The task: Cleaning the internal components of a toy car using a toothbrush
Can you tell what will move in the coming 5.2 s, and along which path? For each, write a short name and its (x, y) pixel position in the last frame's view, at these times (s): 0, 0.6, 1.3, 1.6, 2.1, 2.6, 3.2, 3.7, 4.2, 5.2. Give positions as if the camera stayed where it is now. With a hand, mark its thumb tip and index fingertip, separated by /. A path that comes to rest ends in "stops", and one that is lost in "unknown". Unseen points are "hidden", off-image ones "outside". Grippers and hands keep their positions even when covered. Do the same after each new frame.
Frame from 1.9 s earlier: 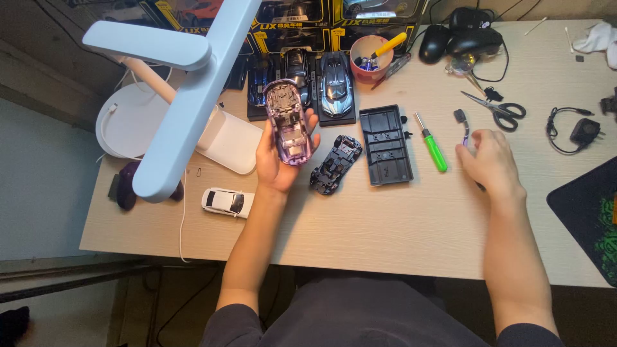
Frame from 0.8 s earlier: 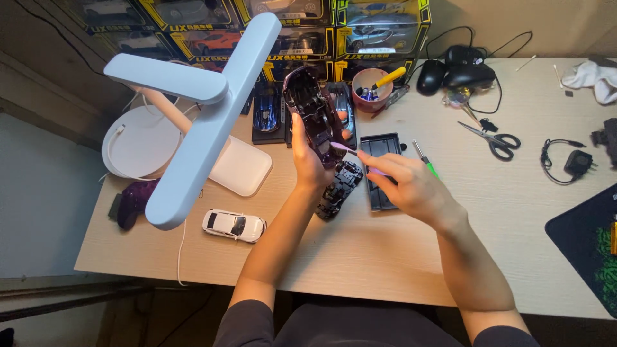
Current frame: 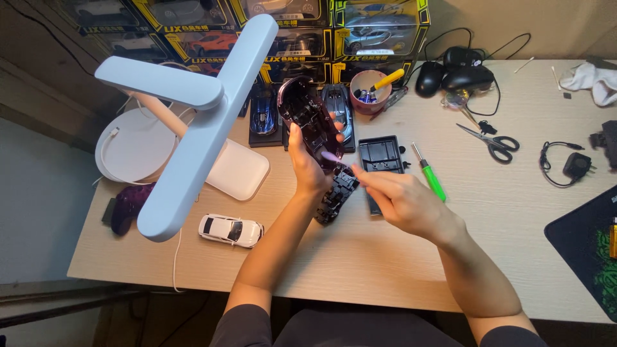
purple toy car body shell: (309, 122) (313, 125) (315, 126) (345, 129) (352, 134) (349, 139) (361, 151) (374, 155) (368, 155) (337, 133)
purple and black toothbrush: (355, 172) (353, 171) (355, 173) (386, 159) (387, 162) (408, 138) (402, 133) (407, 142) (403, 149) (371, 179)
left hand: (295, 126)/(322, 112) (296, 125)/(330, 115) (298, 129)/(330, 116) (335, 124)/(349, 119) (348, 129)/(358, 126) (335, 120)/(371, 137) (350, 128)/(379, 148) (363, 129)/(393, 154) (357, 131)/(389, 153) (317, 131)/(339, 120)
right hand: (368, 188)/(353, 177) (370, 184)/(354, 172) (370, 190)/(355, 180) (404, 170)/(385, 159) (404, 174)/(386, 167) (420, 157)/(407, 134) (414, 149)/(398, 141) (419, 153)/(403, 150) (417, 162)/(401, 157) (381, 202)/(367, 183)

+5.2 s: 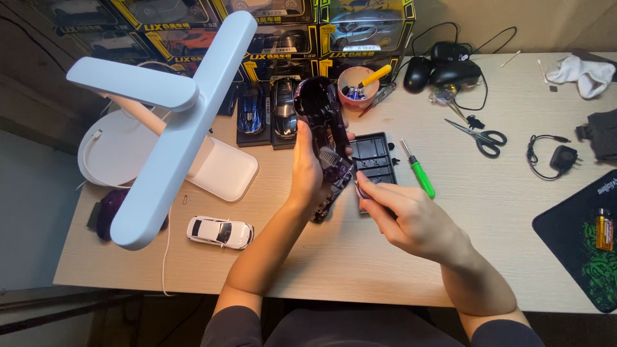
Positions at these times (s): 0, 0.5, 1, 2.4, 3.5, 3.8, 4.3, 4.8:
purple toy car body shell: (325, 131) (315, 127) (325, 127) (351, 144) (350, 160) (358, 163) (345, 159) (342, 153)
purple and black toothbrush: (359, 178) (353, 169) (379, 162) (409, 144) (413, 145) stops
left hand: (304, 130)/(327, 118) (288, 123)/(339, 119) (308, 121)/(326, 105) (339, 137)/(357, 129) (336, 136)/(371, 152) (346, 142)/(378, 158) (329, 134)/(366, 148) (323, 132)/(364, 145)
right hand: (369, 201)/(355, 183) (363, 197)/(349, 172) (391, 181)/(377, 168) (414, 160)/(411, 146) (423, 149)/(416, 145) (422, 150)/(418, 148) stops

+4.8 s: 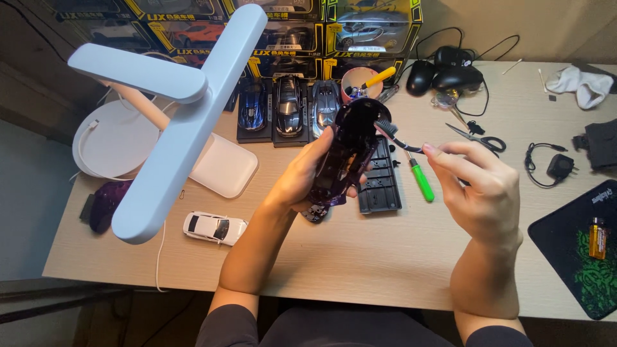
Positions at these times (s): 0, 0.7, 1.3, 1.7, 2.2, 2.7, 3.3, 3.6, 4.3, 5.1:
purple toy car body shell: (347, 152) (349, 161) (352, 162) (352, 159) (360, 163) (356, 162) (349, 162) (346, 160) (343, 151) (343, 143)
purple and black toothbrush: (422, 150) (424, 151) (422, 153) (419, 152) (416, 154) (397, 171) (416, 154) (407, 165) (401, 174) (382, 181)
left hand: (329, 131)/(370, 145) (332, 135)/(373, 157) (337, 141)/(369, 153) (333, 139)/(370, 151) (345, 144)/(376, 158) (338, 136)/(372, 164) (330, 138)/(371, 155) (327, 136)/(371, 157) (328, 138)/(354, 145) (331, 142)/(350, 124)
right hand: (430, 156)/(427, 150) (432, 157)/(429, 153) (430, 157)/(425, 154) (431, 157)/(423, 152) (423, 160)/(420, 153) (404, 184)/(400, 172) (423, 169)/(418, 157) (416, 181)/(410, 168) (412, 188)/(404, 174) (400, 187)/(381, 184)

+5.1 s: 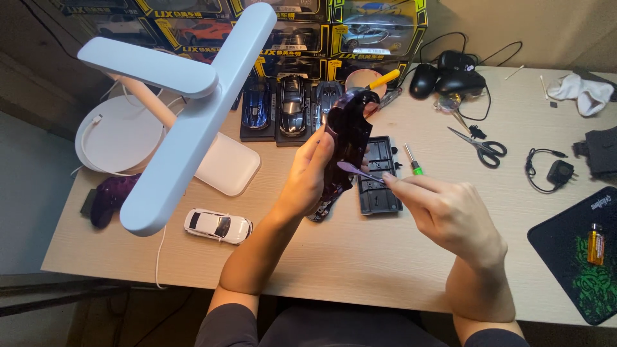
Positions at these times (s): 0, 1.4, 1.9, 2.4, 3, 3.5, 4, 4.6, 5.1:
purple toy car body shell: (347, 143) (297, 146) (293, 143) (289, 140) (286, 126) (300, 127) (304, 126) (330, 134) (330, 133)
purple and black toothbrush: (385, 181) (356, 198) (355, 195) (359, 190) (379, 176) (372, 189) (384, 185) (384, 177) (378, 186)
left hand: (335, 141)/(355, 124) (266, 168)/(316, 125) (259, 160)/(319, 126) (256, 159)/(319, 124) (260, 156)/(316, 112) (281, 146)/(313, 106) (295, 151)/(312, 105) (314, 159)/(348, 117) (319, 160)/(343, 119)
right hand: (403, 188)/(383, 185) (370, 207)/(351, 199) (374, 203)/(353, 196) (376, 202)/(355, 192) (394, 193)/(376, 177) (386, 204)/(371, 196) (396, 195)/(380, 188) (400, 186)/(384, 169) (381, 198)/(380, 198)

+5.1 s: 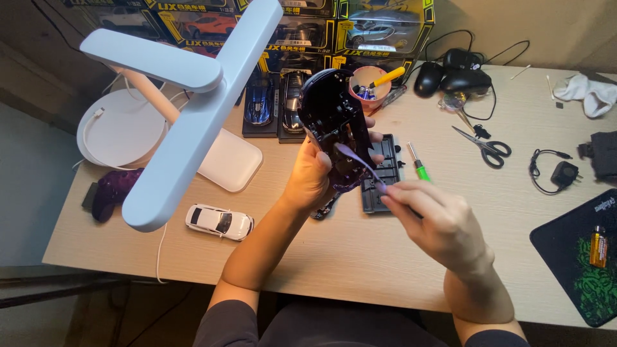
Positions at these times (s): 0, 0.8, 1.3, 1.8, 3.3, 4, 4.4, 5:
purple toy car body shell: (335, 130) (337, 132) (353, 130) (367, 137) (394, 152) (398, 166) (374, 144) (389, 158)
purple and black toothbrush: (382, 184) (378, 185) (435, 171) (411, 178) (439, 163) (435, 145) (495, 158) (454, 155)
left hand: (323, 157)/(348, 116) (322, 160)/(348, 119) (366, 163)/(352, 112) (375, 169)/(349, 117) (389, 196)/(380, 123) (394, 209)/(387, 133) (385, 198)/(377, 121) (403, 206)/(393, 134)
right hand: (385, 197)/(384, 197) (387, 196)/(387, 200) (436, 184)/(448, 174) (418, 188)/(421, 181) (392, 188)/(428, 192) (382, 231)/(390, 191) (445, 181)/(468, 184) (396, 165)/(431, 169)

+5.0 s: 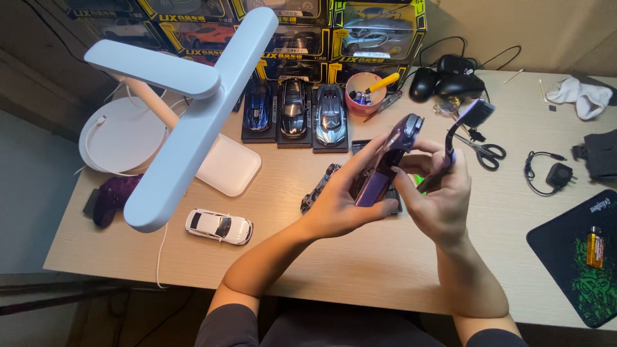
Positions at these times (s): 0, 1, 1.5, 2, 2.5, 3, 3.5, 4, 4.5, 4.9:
purple toy car body shell: (386, 161) (407, 173) (406, 167) (399, 159) (393, 157) (396, 163) (364, 167) (354, 166) (364, 178) (365, 184)
purple and black toothbrush: (448, 157) (448, 162) (453, 147) (458, 143) (457, 142) (465, 140) (445, 156) (439, 166) (407, 171) (412, 172)
left hand: (400, 207)/(388, 137) (392, 208)/(409, 149) (390, 202)/(401, 148) (390, 196)/(391, 144) (377, 193)/(390, 140) (383, 183)/(393, 142) (346, 147)/(387, 146) (330, 138)/(375, 132) (345, 146)/(391, 162) (351, 151)/(388, 173)
right hand: (392, 168)/(427, 171) (400, 162)/(426, 172) (396, 155)/(430, 145) (396, 159)/(434, 161) (396, 154)/(435, 158) (400, 157)/(441, 157) (408, 172)/(428, 174) (440, 171)/(434, 156) (429, 178)/(408, 175) (435, 179)/(414, 175)

